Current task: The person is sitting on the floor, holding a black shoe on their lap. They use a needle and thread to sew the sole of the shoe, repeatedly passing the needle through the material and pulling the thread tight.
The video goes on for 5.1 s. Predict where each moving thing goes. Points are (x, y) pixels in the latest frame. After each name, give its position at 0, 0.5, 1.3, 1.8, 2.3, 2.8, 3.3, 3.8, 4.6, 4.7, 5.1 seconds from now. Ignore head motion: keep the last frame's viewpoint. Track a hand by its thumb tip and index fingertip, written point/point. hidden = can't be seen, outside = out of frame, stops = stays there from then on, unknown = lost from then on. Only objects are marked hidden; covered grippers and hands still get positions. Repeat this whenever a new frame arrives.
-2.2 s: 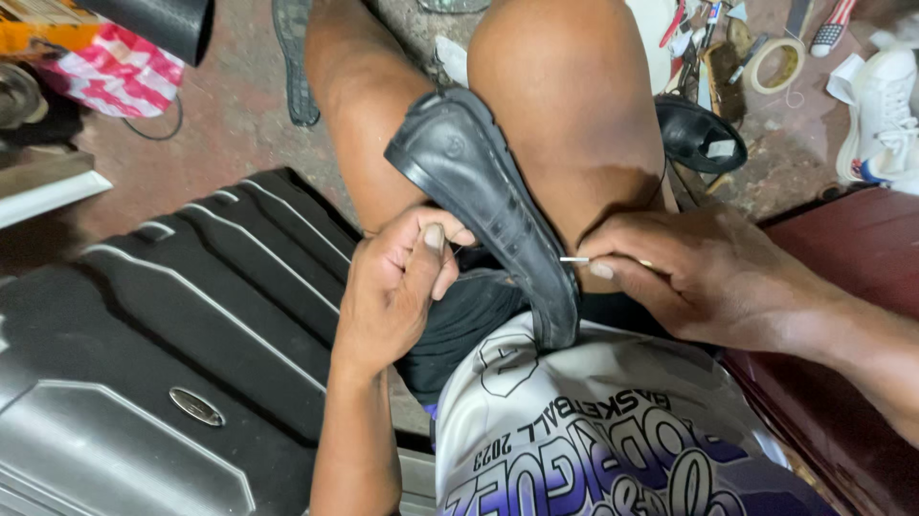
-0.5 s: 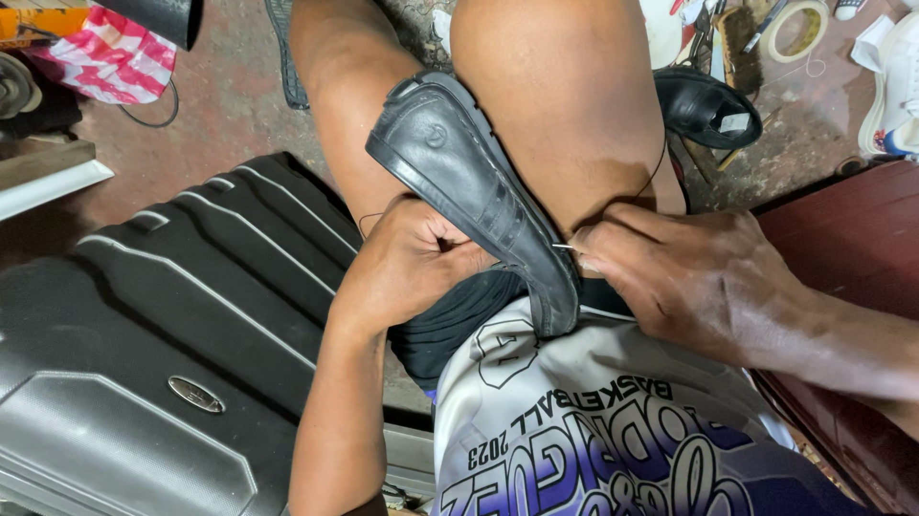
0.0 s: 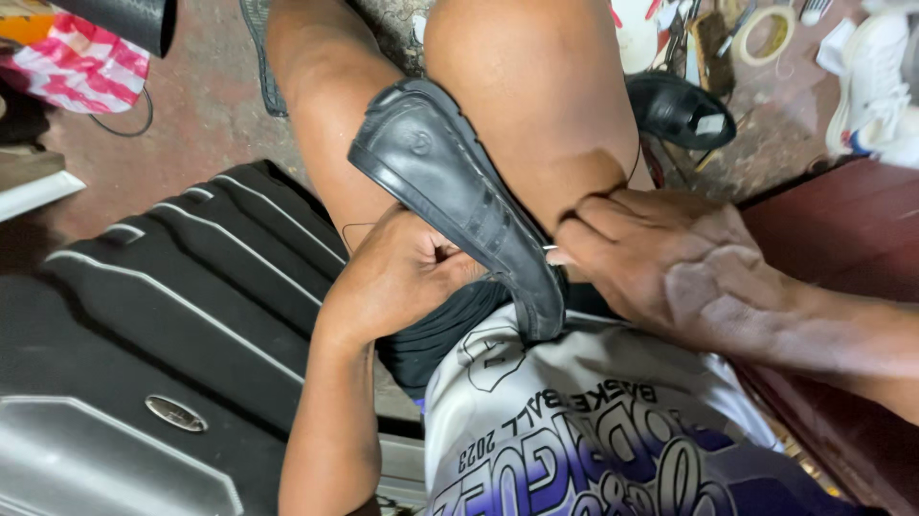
black leather loafer: (462, 201) (472, 196) (466, 184) (449, 187) (452, 181) (457, 180) (446, 183) (465, 202) (487, 194) (501, 194) (479, 194)
stitching awl with brass collar: (560, 249) (668, 177) (669, 239) (642, 276) (652, 200) (556, 258) (678, 191) (644, 238) (622, 247) (629, 242) (605, 249)
black sewing thread: (633, 165) (604, 212) (589, 247) (561, 259) (567, 245) (591, 166) (581, 166) (586, 221) (605, 233) (605, 223) (577, 234)
left hand: (492, 263)/(495, 255) (461, 263)/(462, 221) (558, 251)/(553, 239) (536, 276)/(565, 217) (585, 278)/(526, 157) (604, 303)/(560, 159) (598, 290)/(527, 136) (441, 284)/(416, 226) (400, 237)/(386, 222) (388, 239)/(377, 233) (394, 245)/(395, 236)
right hand: (576, 267)/(595, 248) (696, 195)/(770, 199) (629, 290)/(605, 224) (643, 304)/(648, 294) (663, 220)/(667, 202) (566, 246)/(578, 248) (709, 222)/(694, 184) (624, 271)/(603, 197) (559, 280)/(570, 194) (565, 276)/(579, 196) (542, 280)/(552, 201)

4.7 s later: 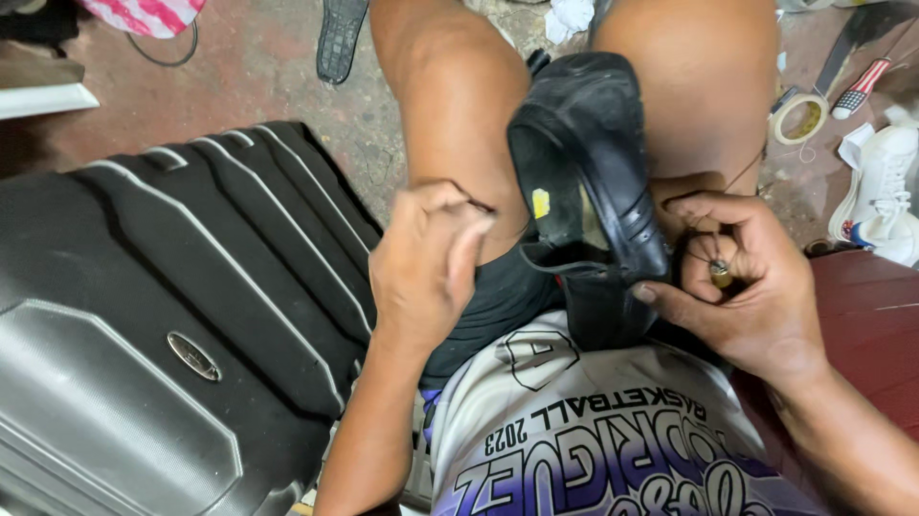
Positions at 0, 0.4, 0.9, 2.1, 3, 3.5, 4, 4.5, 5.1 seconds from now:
black leather loafer: (592, 198) (568, 194) (559, 198) (563, 199) (549, 204) (510, 216) (521, 216) (541, 211) (547, 197)
stitching awl with brass collar: (719, 268) (690, 271) (671, 271) (832, 232) (657, 291) (588, 314) (604, 309) (620, 281) (597, 262)
black sewing thread: (707, 244) (682, 248) (473, 222) (753, 236) (498, 198) (741, 192) stops
left hand: (479, 219)/(475, 209) (510, 222)/(509, 214) (363, 179)/(332, 204) (584, 251)/(586, 244) (594, 288)/(592, 267) (526, 314)/(540, 252) (551, 310)/(563, 279) (577, 304)/(575, 269) (601, 284)/(582, 243)
right hand: (639, 291)/(676, 214) (613, 291)/(646, 214) (606, 296)/(627, 224) (796, 235)/(768, 253) (768, 223)/(727, 217) (639, 340)/(599, 308) (656, 329)/(617, 298) (668, 308)/(630, 266) (624, 261)/(628, 267)

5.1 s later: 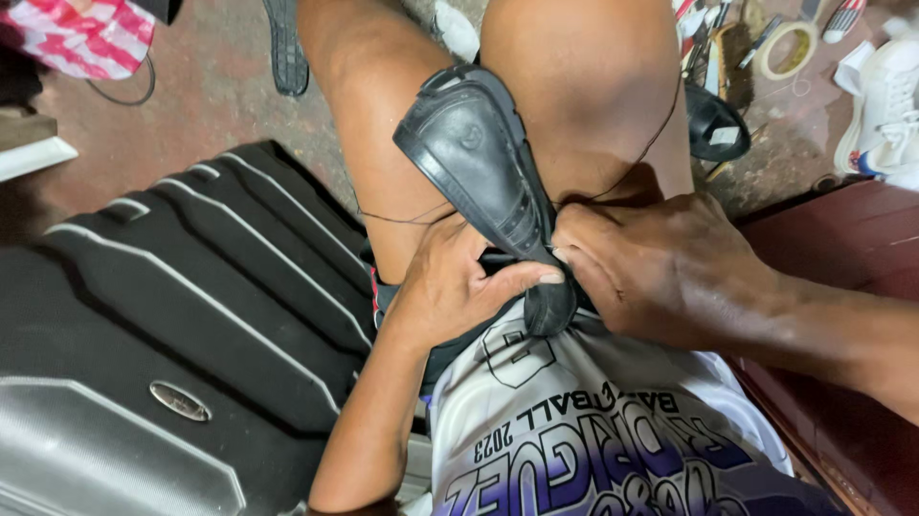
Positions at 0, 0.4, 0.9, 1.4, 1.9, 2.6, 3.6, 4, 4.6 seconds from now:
black leather loafer: (490, 195) (506, 196) (527, 195) (508, 199) (505, 196) (510, 199) (502, 176) (486, 184) (488, 199)
stitching awl with brass collar: (554, 251) (632, 240) (665, 228) (636, 250) (580, 244) (588, 247) (685, 228) (620, 264) (629, 266)
black sewing thread: (643, 155) (411, 242) (446, 249) (633, 179) (647, 167) (647, 166) (641, 216) (661, 167) (620, 291)
left hand: (554, 276)/(531, 236) (332, 228)/(339, 237) (427, 266)/(421, 260) (482, 223)/(490, 215) (524, 245)/(528, 236) (525, 253)/(532, 243) (640, 258)/(634, 226) (524, 265)/(528, 208) (521, 294)/(550, 229)
right hand: (580, 247)/(587, 252) (618, 254)/(604, 233) (636, 247)/(626, 233) (621, 255)/(605, 237) (621, 270)/(585, 244) (610, 258)/(621, 246) (674, 239)/(727, 228) (589, 266)/(575, 214) (641, 319)/(639, 324)

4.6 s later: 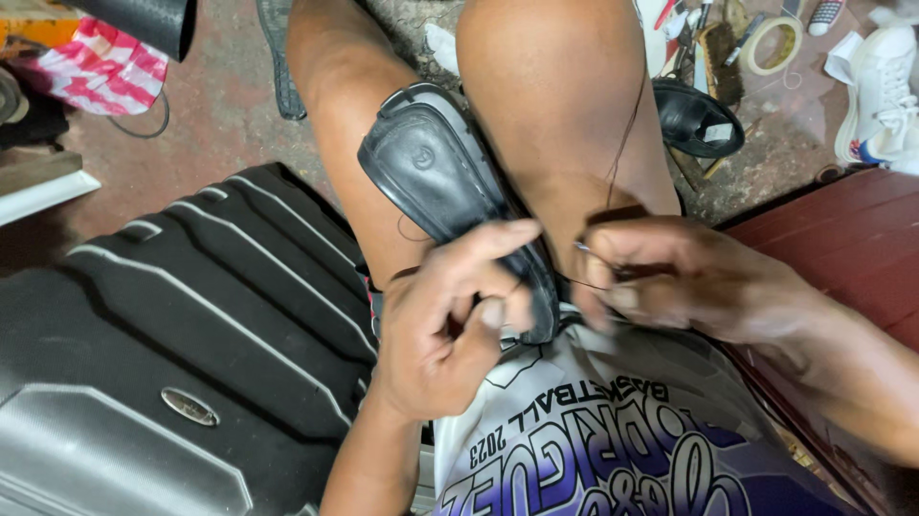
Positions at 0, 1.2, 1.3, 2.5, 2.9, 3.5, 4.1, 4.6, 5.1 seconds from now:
black leather loafer: (457, 201) (464, 194) (464, 191) (477, 205) (491, 210) (477, 207) (473, 205) (480, 207) (488, 211)
stitching awl with brass collar: (603, 259) hidden hidden (593, 253) (644, 254) (636, 238) (602, 252) (624, 218) (582, 196)
black sewing thread: (582, 280) (590, 192) (592, 179) (396, 259) (558, 207) (576, 233) (566, 254) (633, 134) (634, 139)
left hand: (494, 290)/(516, 225) (584, 320)/(561, 160) (585, 308)/(546, 150) (316, 240)/(302, 291) (485, 251)/(488, 235) (500, 260)/(497, 244) (470, 251)/(430, 263) (505, 253)/(504, 245) (486, 283)/(496, 257)
right hand: (617, 309)/(616, 316) (775, 131)/(768, 105) (792, 141)/(780, 110) (531, 280)/(546, 207) (612, 307)/(608, 182) (614, 259)/(603, 245) (590, 271)/(588, 265) (626, 217)/(628, 250) (593, 198)/(604, 230)

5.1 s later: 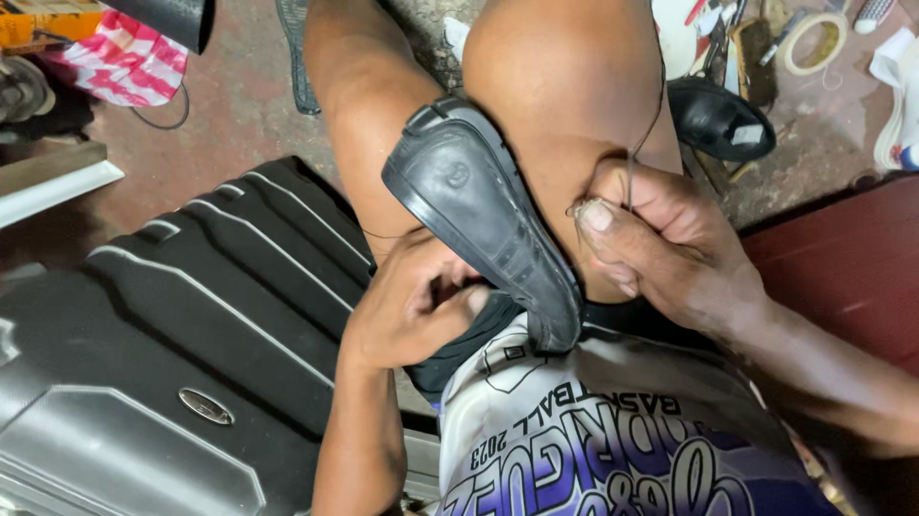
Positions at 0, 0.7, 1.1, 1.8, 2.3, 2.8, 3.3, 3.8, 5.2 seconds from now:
black leather loafer: (488, 221) (453, 236) (454, 232) (475, 217) (472, 212) (501, 213) (487, 214) (495, 213) (475, 209)
stitching awl with brass collar: (582, 211) (534, 300) (525, 299) (555, 262) (561, 255) (623, 242) (610, 251) (617, 244) (557, 251)
black sewing thread: (632, 158) (634, 194) (634, 194) (634, 194) (634, 194) (363, 254) (376, 237) (395, 246) (632, 149)
left hand: (485, 293)/(497, 267) (463, 318)/(474, 264) (480, 310)/(488, 279) (534, 296)/(510, 247) (495, 291)/(464, 247) (464, 281)/(447, 258) (438, 235)/(464, 232) (329, 311)/(358, 303) (491, 262)/(497, 243)
right hand: (592, 213)/(603, 245) (597, 309)/(563, 288) (581, 317)/(533, 286) (605, 278)/(565, 250) (570, 261)/(577, 258) (593, 253)/(587, 245) (592, 259)/(575, 241) (597, 259)/(576, 241) (588, 260)/(583, 248)

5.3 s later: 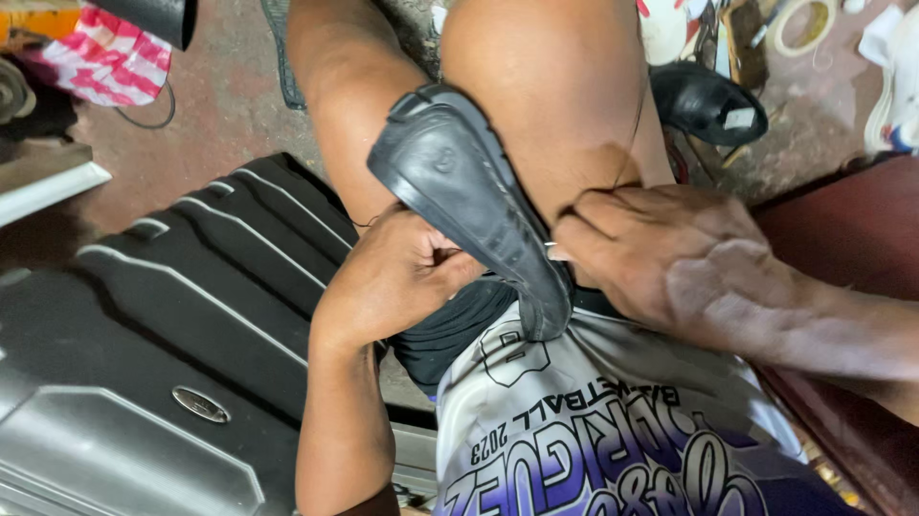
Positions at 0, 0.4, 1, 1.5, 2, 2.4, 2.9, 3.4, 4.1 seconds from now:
black leather loafer: (474, 205) (475, 198) (457, 194) (474, 206) (439, 209) (440, 215) (458, 197) (436, 201) (471, 209)
stitching awl with brass collar: (557, 247) (597, 215) (636, 232) (591, 278) (557, 246) (611, 259) (565, 267) (580, 262) (602, 255)
black sewing thread: (632, 140) (601, 188) (587, 208) (609, 188) (545, 179) (561, 294) (514, 247) (552, 285) (563, 242)
left hand: (487, 261)/(482, 260) (501, 277)/(430, 272) (579, 259)/(571, 233) (481, 269)/(464, 206) (456, 258)/(468, 202) (501, 284)/(493, 202) (557, 323)/(516, 175) (559, 293)/(474, 144) (464, 251)/(474, 227)
right hand: (575, 245)/(584, 237) (626, 228)/(709, 208) (621, 260)/(691, 238) (566, 278)/(557, 255) (562, 282)/(555, 244) (606, 304)/(602, 304) (532, 283)/(565, 270) (772, 119)/(772, 70) (560, 297)/(559, 195)

